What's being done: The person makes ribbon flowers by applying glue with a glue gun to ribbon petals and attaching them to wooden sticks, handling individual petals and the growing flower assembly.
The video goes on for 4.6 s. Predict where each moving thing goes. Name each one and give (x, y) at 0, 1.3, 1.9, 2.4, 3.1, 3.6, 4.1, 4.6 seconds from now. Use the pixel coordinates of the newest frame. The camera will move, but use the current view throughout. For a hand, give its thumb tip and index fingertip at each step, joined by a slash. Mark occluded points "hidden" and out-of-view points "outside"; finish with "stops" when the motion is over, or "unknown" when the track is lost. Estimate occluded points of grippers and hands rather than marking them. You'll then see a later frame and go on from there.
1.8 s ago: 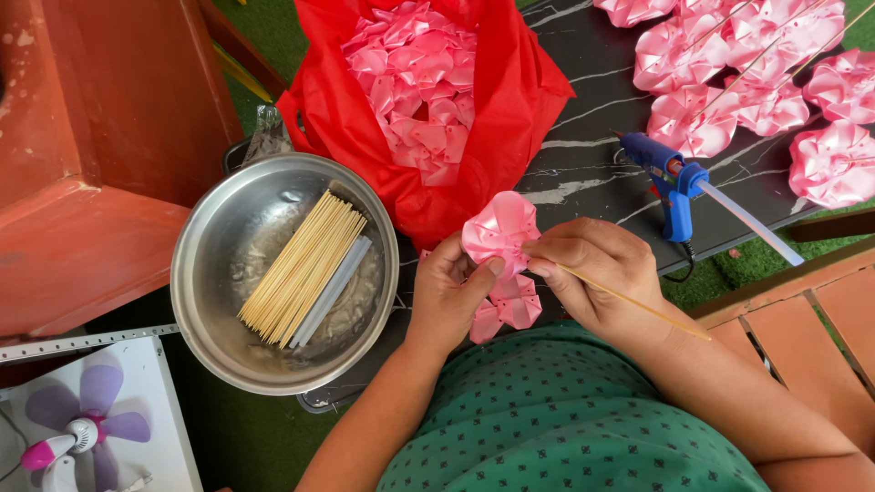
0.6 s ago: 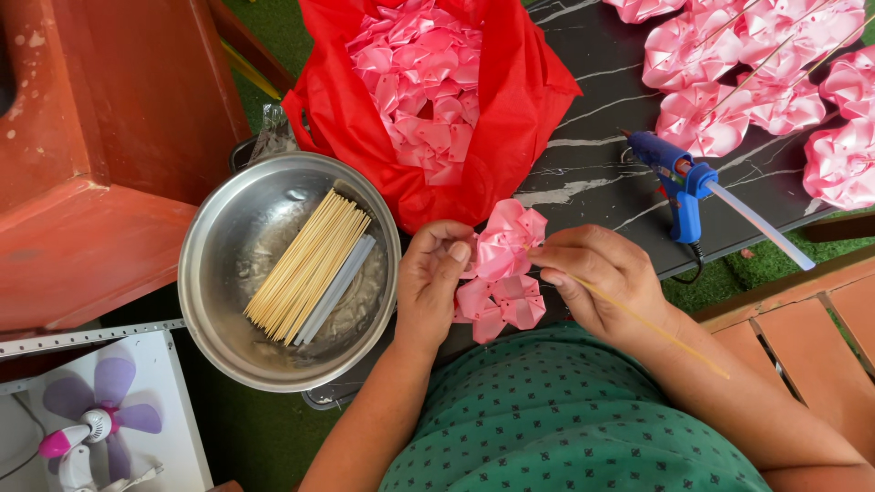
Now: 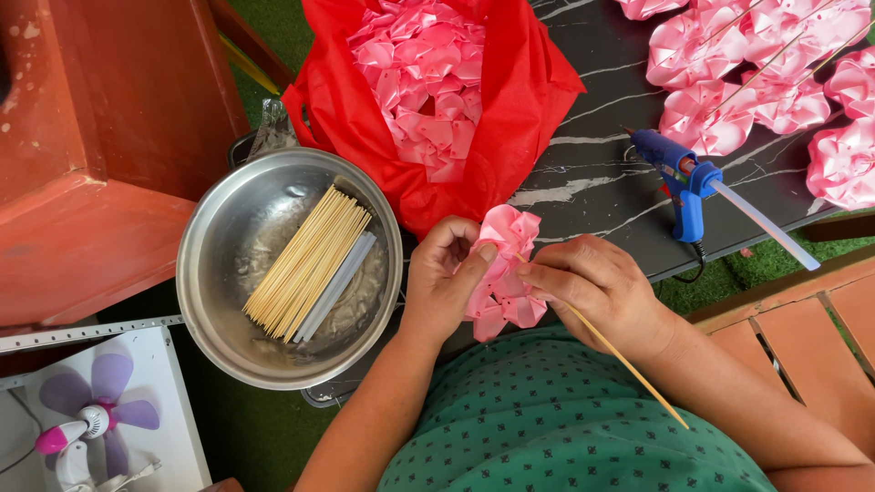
pink ribbon flower on a wooden stick: (507, 243) (580, 233) (578, 234) (572, 239) stops
blue hot glue gun: (680, 167) (680, 167) (680, 167) (679, 170) (677, 206) (628, 221) (647, 203) (656, 180)
pink ribbon petal: hidden (480, 254) (501, 257) (508, 199) (506, 180) (510, 176) (515, 182) (529, 198)
left hand: (493, 247)/(486, 242) (491, 247)/(489, 243) (487, 263)/(487, 258) (509, 216)/(498, 185) (498, 196)/(501, 174) (502, 191)/(508, 163) (508, 197)/(511, 170) (515, 210)/(520, 184)
right hand: (540, 287)/(525, 275) (583, 238)/(583, 239) (659, 272)/(674, 247) (663, 203)/(690, 198) (677, 246)/(654, 226) (644, 255)/(631, 228) (653, 239)/(638, 214) (657, 211)/(659, 196)

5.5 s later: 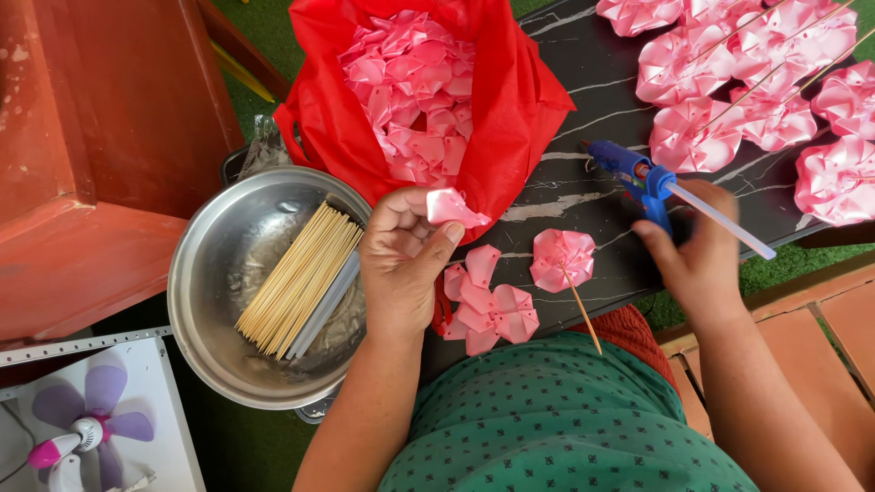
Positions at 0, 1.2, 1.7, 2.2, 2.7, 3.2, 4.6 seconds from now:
pink ribbon flower on a wooden stick: (562, 260) (528, 275) (530, 266) (529, 261) (515, 255) (514, 250) (510, 274)
pink ribbon petal: (454, 209) (495, 277) (492, 275) hidden hidden hidden hidden
left hand: (460, 227)/(433, 199) (499, 287)/(515, 289) (505, 287)/(525, 286) (502, 305)/(484, 251) (517, 285)/(511, 273) (515, 293)/(501, 270) (498, 256)/(495, 255)
right hand: (641, 225)/(672, 186) (562, 275)/(544, 276) (567, 273)/(546, 275) (573, 271)/(548, 268) (550, 276)/(531, 269) (553, 277)/(528, 270) (527, 321)/(509, 306)

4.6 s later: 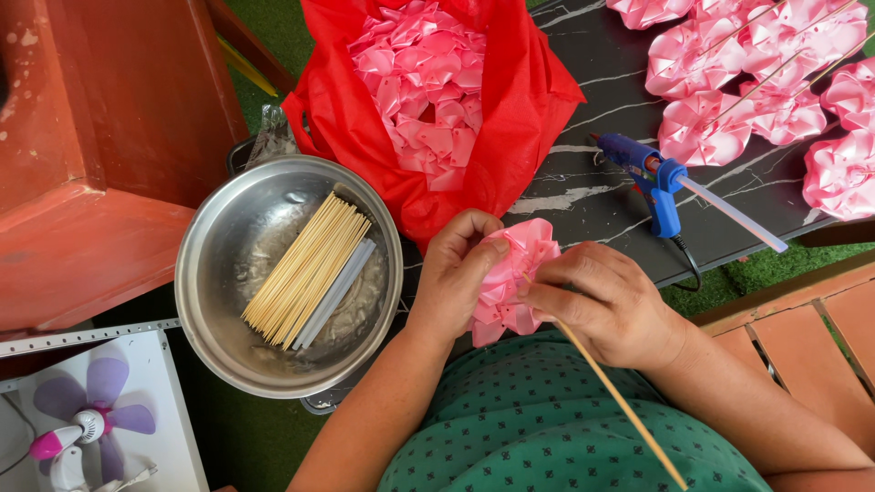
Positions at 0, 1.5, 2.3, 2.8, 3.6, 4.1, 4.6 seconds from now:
pink ribbon flower on a wooden stick: (518, 264) (578, 249) (587, 254) stops
blue hot glue gun: (648, 167) (648, 167) (647, 169) (666, 199) (632, 214) (647, 183) (626, 175)
pink ribbon petal: hidden (489, 255) (515, 242) (516, 204) (520, 204) (529, 216) (523, 207)
left hand: (505, 246)/(502, 245) (487, 254)/(491, 253) (508, 252)/(514, 230) (503, 220)/(521, 192) (506, 222)/(523, 192) (517, 231)/(525, 198) (502, 216)/(509, 185)
right hand: (536, 309)/(518, 294) (590, 256)/(579, 254) (647, 224)/(679, 182) (668, 238)/(639, 215) (640, 245)/(623, 233) (651, 212)/(640, 207) (629, 206)/(632, 188)

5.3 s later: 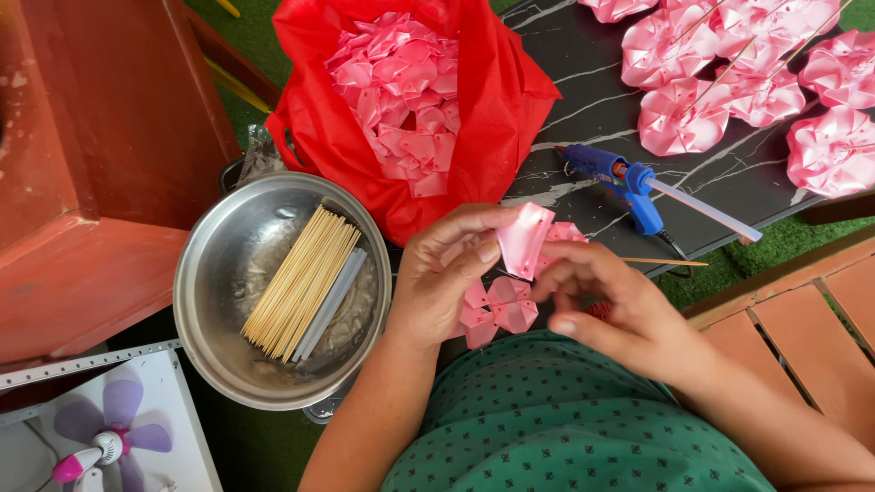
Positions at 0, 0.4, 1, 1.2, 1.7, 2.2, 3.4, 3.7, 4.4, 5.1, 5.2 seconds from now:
pink ribbon flower on a wooden stick: (563, 243) (563, 243) (563, 243) (563, 243) (563, 243) (563, 243) (519, 267) (521, 262) (521, 242) (492, 246) (493, 246)
pink ribbon petal: (524, 238) (500, 230) (521, 243) (512, 240) (511, 238) (476, 225) (486, 276) (487, 276) hidden hidden hidden
left hand: (495, 246)/(508, 214) (472, 237)/(482, 210) (497, 244)/(506, 220) (498, 241)/(498, 213) (501, 244)/(497, 214) (465, 233)/(460, 207) (497, 283)/(511, 280) (502, 286)/(511, 281) (495, 282)/(476, 243) (471, 248)/(479, 249) (472, 247)/(479, 246)
right hand: (556, 322)/(543, 250) (580, 346)/(580, 358) (540, 304)/(504, 242) (530, 303)/(512, 295) (543, 293)/(534, 298) (632, 405)/(638, 383) (554, 268)/(539, 273) (556, 269)/(538, 274) (559, 274)/(539, 268) (536, 283)/(516, 279) (535, 282)/(515, 278)

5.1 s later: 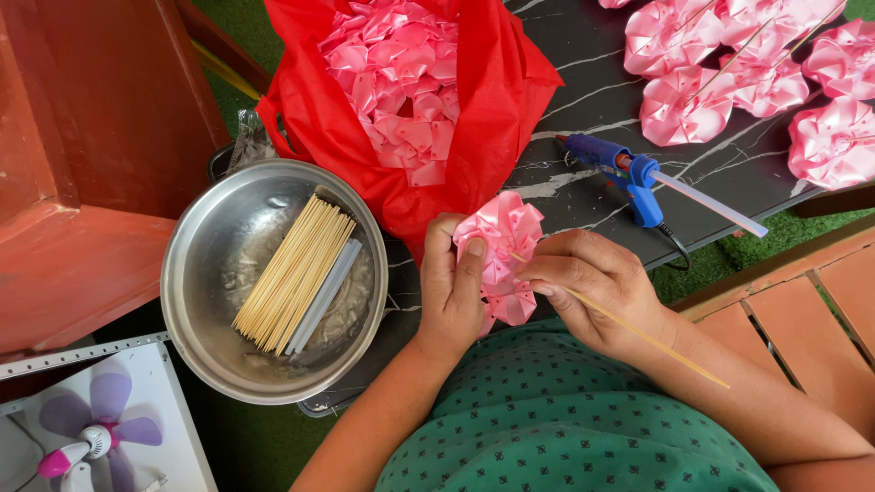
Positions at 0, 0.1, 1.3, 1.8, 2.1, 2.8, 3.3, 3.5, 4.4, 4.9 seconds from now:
pink ribbon flower on a wooden stick: (499, 238) (500, 237) (506, 223) (498, 227) (502, 225) (505, 236) (507, 229) (510, 232) (599, 236) (540, 240)
left hand: (471, 240)/(479, 241) (472, 239)/(479, 238) (515, 258)/(499, 238) (483, 234)/(474, 230) (486, 237)/(476, 227) (488, 241)/(478, 214) (493, 233)/(483, 217) (496, 239)/(473, 203) (403, 227)/(419, 221) (448, 255)/(452, 269)
right hand: (540, 276)/(518, 272) (539, 275)/(517, 271) (561, 241)/(535, 246) (546, 256)/(522, 256) (550, 252)/(528, 253) (545, 278)/(525, 269) (545, 279)/(525, 272) (550, 288)/(526, 278) (604, 171)/(595, 199) (565, 227)/(559, 226)

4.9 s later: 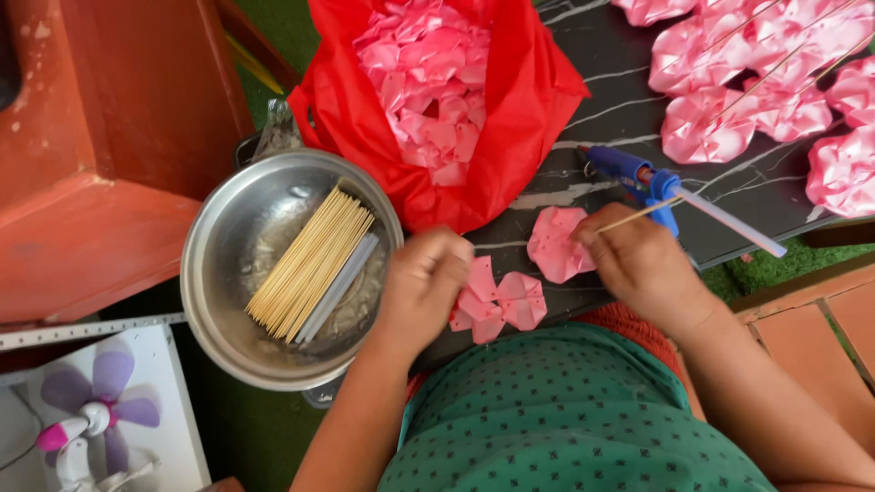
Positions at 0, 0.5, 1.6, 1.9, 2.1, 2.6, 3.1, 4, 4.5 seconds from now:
blue hot glue gun: (640, 176) (640, 176) (650, 175) (712, 161) (731, 194) (635, 270) (628, 271) (685, 249) (655, 157)
pink ribbon petal: (480, 277) hidden (492, 255) (502, 221) (503, 205) (491, 210) (491, 219) (506, 245) (465, 236)
left hand: (467, 253)/(470, 267) (511, 289)/(502, 285) (469, 250)/(485, 252) (468, 228)/(490, 218) (494, 217)/(491, 203) (478, 225)/(474, 202) (476, 235)/(475, 212) (490, 260)/(483, 233) (457, 245)/(440, 214)
right hand: (583, 235)/(577, 234) (594, 281)/(601, 240) (645, 218)/(671, 218) (700, 211)/(688, 185) (710, 248)/(683, 208) (647, 312)/(612, 273) (641, 311)/(609, 281) (669, 290)/(658, 237) (647, 196)/(663, 161)

